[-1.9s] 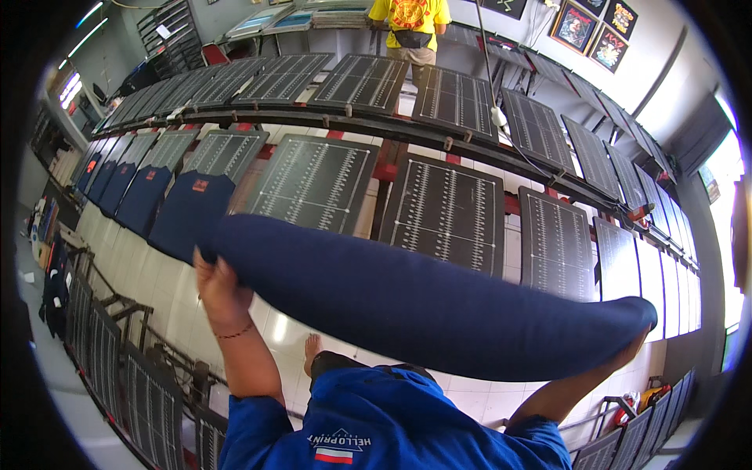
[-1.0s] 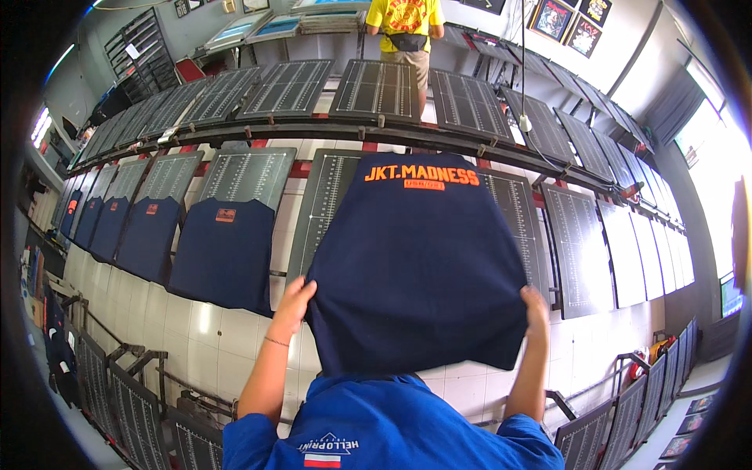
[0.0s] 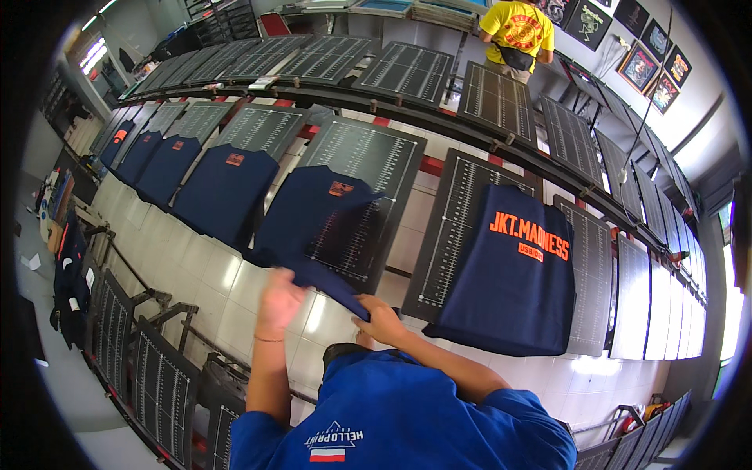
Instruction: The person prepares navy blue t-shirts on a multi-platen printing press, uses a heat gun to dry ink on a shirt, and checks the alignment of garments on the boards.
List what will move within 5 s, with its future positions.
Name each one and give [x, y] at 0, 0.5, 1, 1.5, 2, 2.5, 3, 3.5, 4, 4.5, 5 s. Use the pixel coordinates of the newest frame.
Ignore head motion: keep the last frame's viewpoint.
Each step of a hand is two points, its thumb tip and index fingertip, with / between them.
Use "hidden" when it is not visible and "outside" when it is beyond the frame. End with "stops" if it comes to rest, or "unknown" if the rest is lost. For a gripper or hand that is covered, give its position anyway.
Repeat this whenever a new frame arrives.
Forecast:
navy sleeveless shirt with orange print: [303, 229] [290, 233] [553, 238] [638, 217] [599, 306] [555, 299] [550, 282] [450, 249] [375, 120] [278, 211] [202, 155]
left hand: [293, 278]/[302, 271] [227, 232]/[246, 210] [510, 22]/[509, 35] [603, 91]/[600, 90] [469, 315]/[459, 323] [431, 351]/[423, 352] [440, 335]/[436, 328] [270, 147]/[292, 122] [242, 45]/[259, 45] [278, 261]/[280, 263] [267, 260]/[263, 263]
right hand: [358, 320]/[360, 296] [335, 277]/[333, 260] [674, 267]/[677, 249] [724, 266]/[727, 251] [598, 375]/[602, 361] [549, 397]/[550, 388] [554, 349]/[548, 345] [656, 343]/[655, 318] [609, 169]/[596, 167] [443, 322]/[444, 318] [298, 280]/[305, 273]

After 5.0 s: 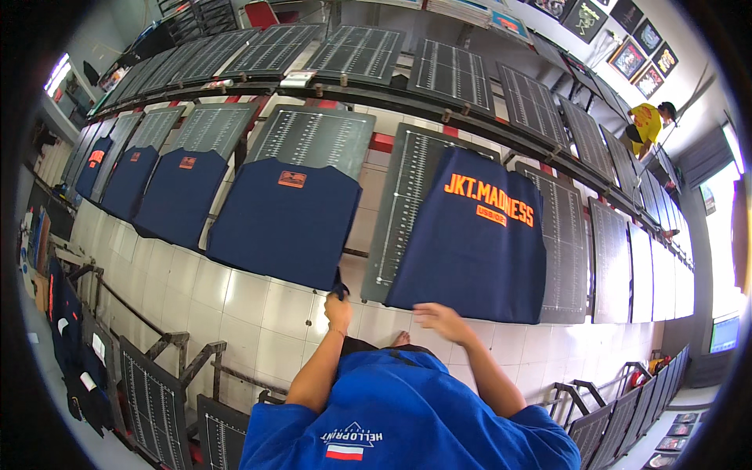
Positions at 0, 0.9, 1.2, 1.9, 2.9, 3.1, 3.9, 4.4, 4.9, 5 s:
navy sleeveless shirt with orange print: [286, 223] [183, 247] [472, 178] [593, 232] [473, 252] [477, 242] [339, 189] [316, 217] [335, 214] [335, 214]
left hand: [347, 294]/[337, 297] [49, 232]/[68, 190] outside [537, 114]/[525, 110] [386, 325]/[374, 314] [391, 306]/[386, 304] [201, 73]/[218, 72] [174, 175]/[190, 168] [238, 276]/[238, 275] [231, 266]/[223, 265]
right hand: [423, 317]/[420, 306] [320, 302]/[326, 263] [645, 227]/[644, 199] [699, 286]/[699, 273] [515, 350]/[526, 335] [524, 321]/[524, 314] [561, 176]/[560, 177] [488, 254]/[497, 255] [415, 319]/[425, 318] [399, 316]/[407, 317]

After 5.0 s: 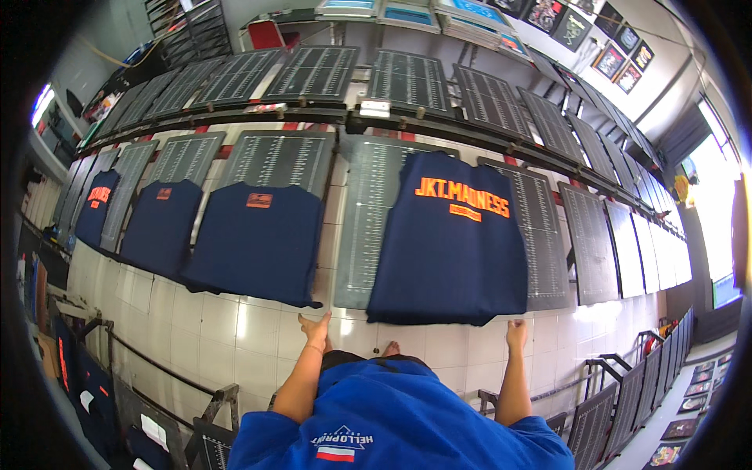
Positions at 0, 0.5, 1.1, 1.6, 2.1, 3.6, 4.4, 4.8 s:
navy sleeveless shirt with orange print: [256, 242] [228, 248] [209, 256] [432, 203] [545, 122] [445, 244] [331, 207] [292, 118]
left hand: [327, 313]/[311, 313] [197, 297]/[208, 288] [136, 267]/[152, 245] [306, 59]/[313, 12] outside [372, 316]/[363, 307] [154, 132]/[170, 119] [118, 93]/[133, 87]
right hand: [502, 319]/[506, 319] [281, 327]/[279, 306] [258, 294]/[259, 282] [616, 230]/[616, 210] [688, 202]/[691, 182] [510, 312]/[515, 305] [554, 207]/[545, 194] [475, 105]/[456, 104]

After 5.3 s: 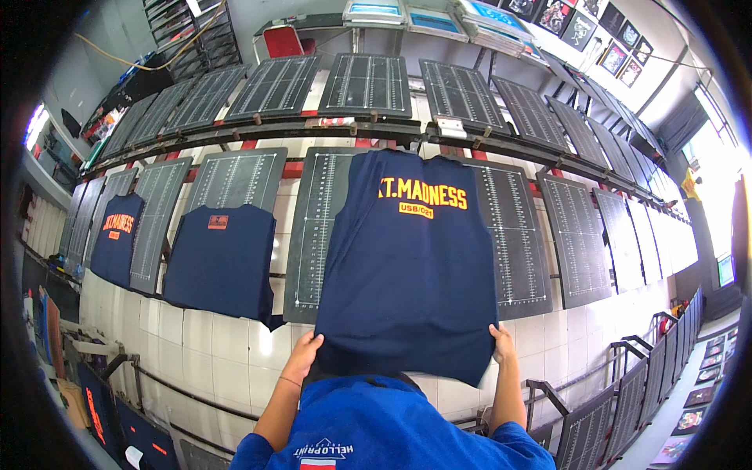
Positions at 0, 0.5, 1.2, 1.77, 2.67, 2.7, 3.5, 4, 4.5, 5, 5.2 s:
navy sleeveless shirt with orange print: [409, 264] [411, 245] [411, 245] [411, 245] hidden hidden hidden hidden hidden hidden hidden
navy sleeveless shirt with orange print: [221, 261] [222, 262] [150, 278] [242, 205] [457, 252] [454, 257] [412, 258] [408, 243] [365, 256] [108, 318] [93, 289]
left hand: [320, 335]/[325, 330] [281, 318]/[260, 327] [163, 311]/[176, 298] [58, 149]/[75, 131] [266, 221]/[253, 224] [274, 239]/[261, 240] [320, 335]/[308, 326] [344, 267]/[328, 265] [281, 277]/[295, 268] [54, 326]/[52, 303] [38, 296]/[43, 285]
right hand: [491, 321]/[488, 318] [402, 299]/[404, 295] [200, 325]/[196, 311] [484, 249]/[479, 198] [616, 279]/[592, 268] [604, 286]/[580, 275] [502, 329]/[497, 330] [481, 278]/[488, 273] [516, 278]/[516, 264] [227, 251]/[255, 202] [109, 219]/[122, 197]

